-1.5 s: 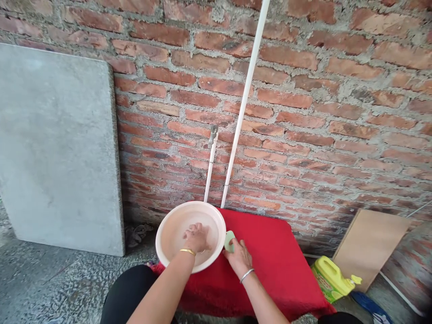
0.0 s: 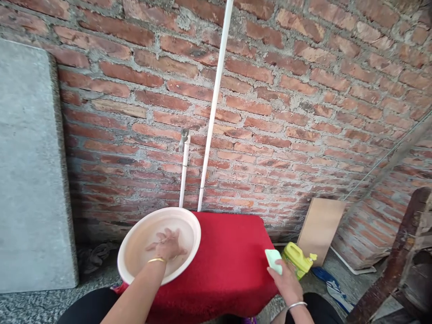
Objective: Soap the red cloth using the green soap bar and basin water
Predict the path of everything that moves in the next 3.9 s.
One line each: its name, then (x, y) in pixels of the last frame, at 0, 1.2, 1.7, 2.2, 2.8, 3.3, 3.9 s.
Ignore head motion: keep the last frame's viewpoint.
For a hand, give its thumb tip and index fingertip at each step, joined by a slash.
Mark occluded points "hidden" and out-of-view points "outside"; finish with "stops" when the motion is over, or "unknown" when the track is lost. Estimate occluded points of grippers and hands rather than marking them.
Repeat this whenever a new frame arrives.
pale green soap bar: (274, 261) (254, 262) (264, 256) (269, 254) (213, 260) (280, 260) (222, 259)
right hand: (272, 267)/(272, 263) (258, 274)/(255, 265) (265, 266)/(263, 258) (271, 265)/(267, 258) (215, 275)/(213, 262) (277, 262)/(277, 261) (223, 272)/(223, 262)

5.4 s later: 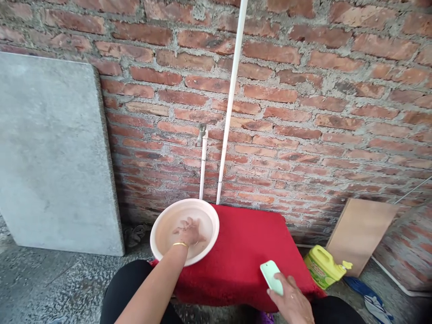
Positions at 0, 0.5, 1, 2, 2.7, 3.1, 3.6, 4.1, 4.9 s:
pale green soap bar: (273, 277) (279, 284) (217, 266) (246, 247) (255, 236) (226, 235) (311, 257) (255, 256) (224, 245)
right hand: (273, 288)/(271, 278) (282, 298)/(279, 285) (222, 282)/(217, 270) (247, 254)/(247, 247) (254, 243)/(254, 237) (226, 247)/(227, 237) (307, 258)/(312, 258) (256, 270)/(254, 259) (228, 259)/(224, 246)

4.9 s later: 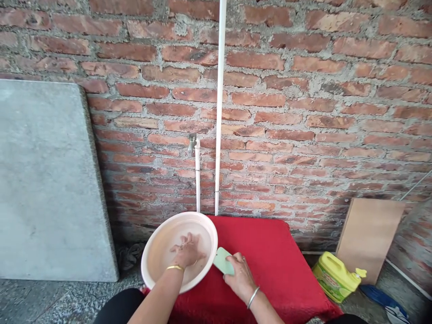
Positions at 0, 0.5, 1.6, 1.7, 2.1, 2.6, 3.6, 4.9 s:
pale green soap bar: (225, 262) (304, 264) (292, 257) (275, 253) (247, 242) (300, 252) (302, 244) (310, 264)
right hand: (229, 278)/(225, 262) (299, 267)/(297, 266) (289, 262)/(291, 258) (273, 260)/(274, 254) (249, 255)/(248, 246) (296, 256)/(298, 254) (297, 245)/(298, 246) (305, 267)/(304, 267)

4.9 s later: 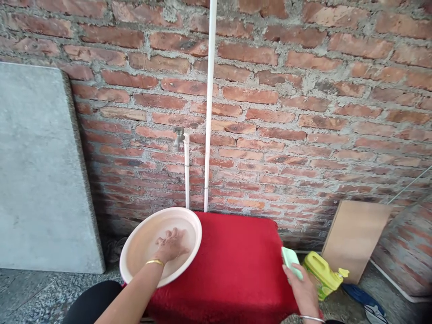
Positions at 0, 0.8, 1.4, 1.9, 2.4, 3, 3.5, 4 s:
pale green soap bar: (292, 263) (284, 266) (288, 267) (302, 271) (266, 267) (236, 272) (250, 262) (266, 257)
right hand: (287, 265)/(287, 266) (283, 276)/(283, 269) (286, 276)/(286, 268) (297, 276)/(297, 270) (270, 281)/(267, 270) (242, 285)/(238, 275) (249, 273)/(249, 266) (261, 261)/(265, 256)

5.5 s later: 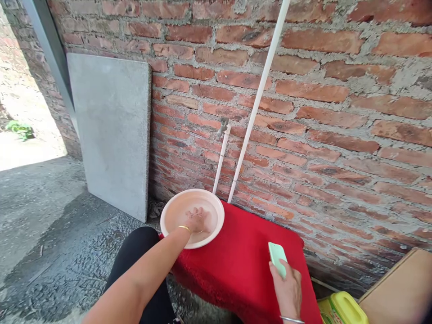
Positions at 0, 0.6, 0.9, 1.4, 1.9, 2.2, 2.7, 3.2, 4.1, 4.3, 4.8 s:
pale green soap bar: (278, 259) (284, 270) (249, 272) (275, 273) (266, 261) (237, 255) (276, 253) (255, 251) (284, 264) (261, 256) (285, 266)
right hand: (272, 263)/(277, 259) (278, 270)/(283, 268) (248, 280)/(251, 271) (270, 277)/(273, 273) (261, 265)/(264, 263) (235, 263)/(237, 257) (272, 255)/(273, 254) (253, 260)/(256, 254) (276, 264)/(280, 263) (257, 263)/(260, 259) (279, 266)/(282, 266)

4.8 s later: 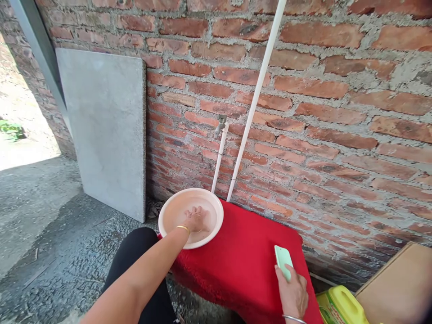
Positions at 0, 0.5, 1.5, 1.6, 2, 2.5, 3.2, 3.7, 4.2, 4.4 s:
pale green soap bar: (283, 263) (246, 258) (272, 258) (264, 255) (251, 252) (229, 257) (231, 252) (271, 250) (262, 249) (272, 251)
right hand: (278, 263)/(281, 263) (245, 268)/(247, 260) (266, 260)/(270, 258) (259, 261)/(263, 257) (249, 259)/(252, 255) (230, 266)/(231, 258) (232, 261)/(233, 254) (265, 253)/(269, 252) (257, 253)/(261, 251) (267, 253)/(270, 252)

